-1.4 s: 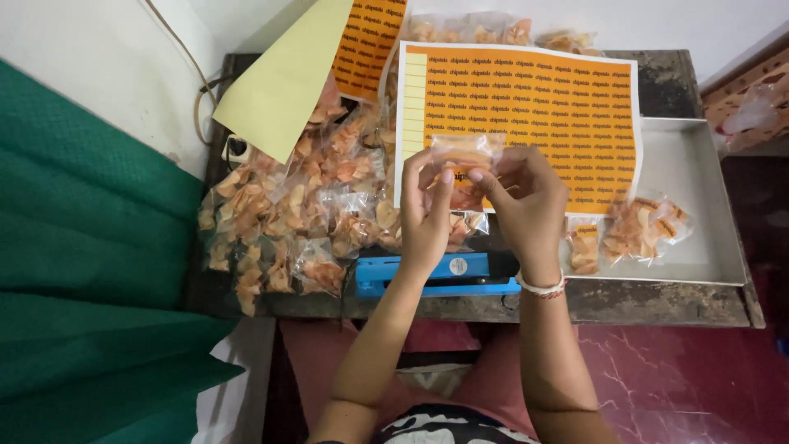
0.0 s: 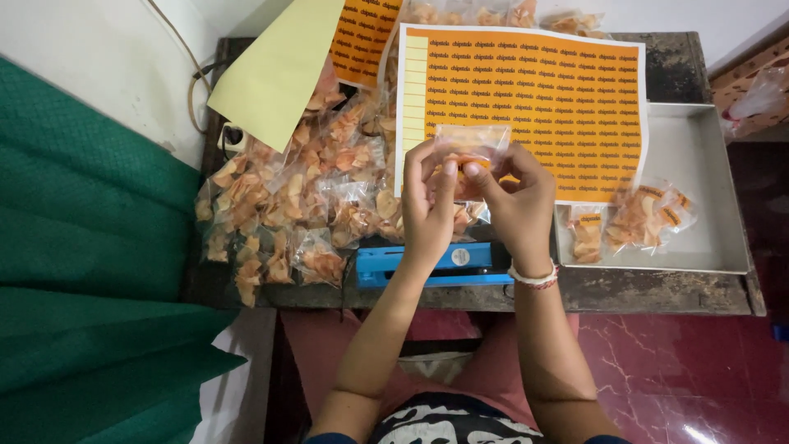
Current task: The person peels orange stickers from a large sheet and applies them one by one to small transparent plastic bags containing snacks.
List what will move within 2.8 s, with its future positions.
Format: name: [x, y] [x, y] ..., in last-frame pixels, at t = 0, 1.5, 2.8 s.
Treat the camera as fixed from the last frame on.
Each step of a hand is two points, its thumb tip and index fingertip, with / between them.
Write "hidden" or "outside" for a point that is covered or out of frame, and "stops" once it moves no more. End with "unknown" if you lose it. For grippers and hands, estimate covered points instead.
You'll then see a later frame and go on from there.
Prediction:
left hand: [452, 165]/[444, 141] [459, 178]/[444, 144] [457, 186]/[450, 144]
right hand: [469, 164]/[485, 171] [479, 147]/[477, 143] [497, 167]/[493, 152]

